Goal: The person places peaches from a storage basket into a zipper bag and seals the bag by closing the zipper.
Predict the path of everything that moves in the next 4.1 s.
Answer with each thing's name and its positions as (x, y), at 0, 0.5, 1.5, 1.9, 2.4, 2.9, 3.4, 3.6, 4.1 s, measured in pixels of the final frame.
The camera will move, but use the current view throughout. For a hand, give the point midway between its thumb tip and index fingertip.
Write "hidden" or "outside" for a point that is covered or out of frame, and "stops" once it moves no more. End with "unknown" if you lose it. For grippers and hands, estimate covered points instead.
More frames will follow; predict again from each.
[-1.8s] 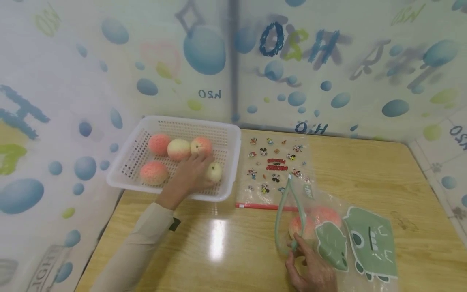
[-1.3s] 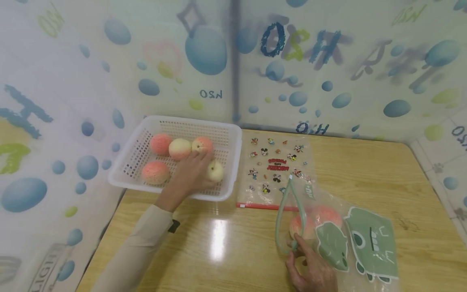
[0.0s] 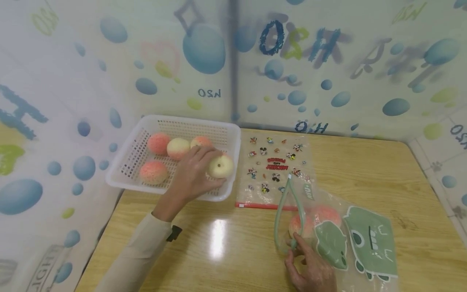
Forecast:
pale yellow and pink peach: (220, 166) (226, 168) (252, 180) (263, 187) (274, 201) (283, 210) (287, 205) (292, 202) (303, 200)
left hand: (219, 167) (223, 170) (247, 182) (259, 188) (271, 203) (281, 211) (283, 208) (288, 207) (281, 207)

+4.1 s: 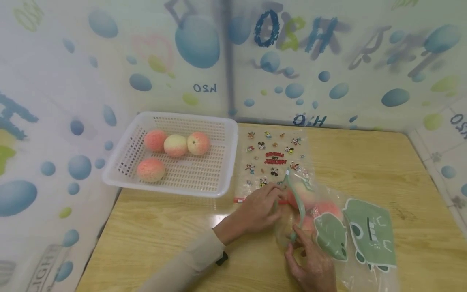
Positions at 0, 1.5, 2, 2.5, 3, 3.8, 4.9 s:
clear zipper bag with green cartoon print: (337, 228) (342, 227) (343, 219) (351, 208) (333, 204) (322, 212) (317, 217)
pale yellow and pink peach: (301, 195) (305, 199) (314, 200) (331, 198) (315, 200) (302, 205) (300, 206)
left hand: (279, 203) (286, 185) (294, 175) (308, 165) (294, 166) (274, 177) (209, 148)
right hand: (289, 237) (313, 239) (336, 233) (385, 239) (343, 233) (309, 246) (282, 244)

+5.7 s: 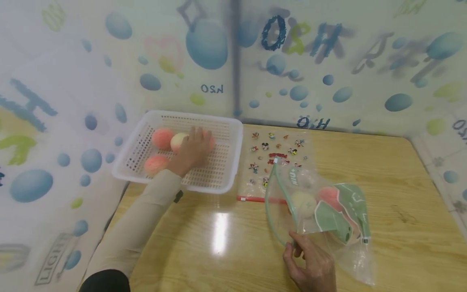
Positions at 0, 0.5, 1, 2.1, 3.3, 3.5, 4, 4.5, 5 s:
pink and yellow peach: (206, 143) (206, 143) (208, 143) (219, 153) (252, 174) (256, 180) (267, 190) (277, 194) (277, 193)
left hand: (204, 144) (203, 140) (205, 140) (216, 156) (246, 179) (251, 183) (262, 195) (266, 196) (259, 195)
right hand: (286, 241) (287, 240) (285, 240) (286, 238) (282, 233) stops

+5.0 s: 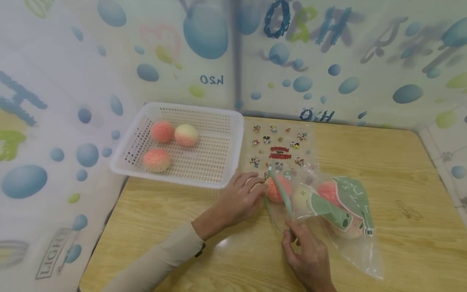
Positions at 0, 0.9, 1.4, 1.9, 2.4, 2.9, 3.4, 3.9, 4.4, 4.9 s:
clear zipper bag with green cartoon print: (325, 209) (326, 209) (326, 207) (326, 189) (317, 199) (311, 201) stops
pale yellow and pink peach: (304, 199) (304, 199) (308, 199) (323, 203) (312, 203) hidden hidden hidden hidden hidden
pink and yellow peach: (277, 189) (277, 189) (282, 186) (310, 188) (287, 188) (278, 189) stops
left hand: (260, 191) (267, 174) (270, 170) (299, 146) (278, 157) (264, 165) (214, 144) (196, 140) (186, 134) (185, 135)
right hand: (283, 229) (286, 232) (291, 230) (321, 223) (290, 225) (275, 227) (273, 231) (274, 232) stops

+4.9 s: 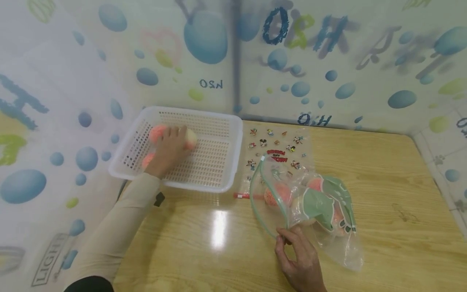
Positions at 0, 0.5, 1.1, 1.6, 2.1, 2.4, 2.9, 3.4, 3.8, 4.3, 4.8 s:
pale yellow and pink peach: (188, 140) (189, 142) (194, 148) (199, 149) (202, 152) (204, 153) (208, 153) (215, 154) (217, 155) (221, 155) (227, 160)
left hand: (184, 138) (186, 141) (194, 147) (198, 150) (200, 153) (201, 153) (204, 156) (210, 156) (212, 158) (216, 159) (222, 163)
right hand: (275, 237) (275, 237) (276, 237) (276, 237) (276, 236) (273, 236) (273, 235) (273, 236) (271, 235) (270, 235) (260, 240)

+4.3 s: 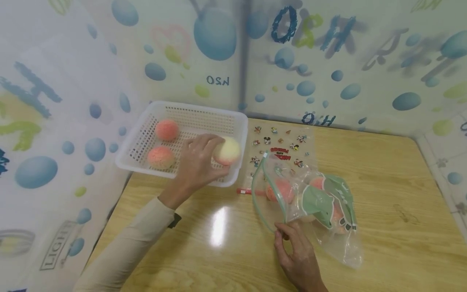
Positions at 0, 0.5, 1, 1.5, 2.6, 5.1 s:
clear zipper bag with green cartoon print: (309, 202) (307, 203) (305, 202) (309, 202) (310, 201) (370, 187)
pale yellow and pink peach: (227, 151) (233, 155) (237, 164) (254, 190) (290, 210) (352, 193)
left hand: (222, 154) (227, 158) (229, 169) (248, 195) (259, 206) (305, 137)
right hand: (273, 230) (264, 234) (260, 233) (264, 232) (266, 234) unknown

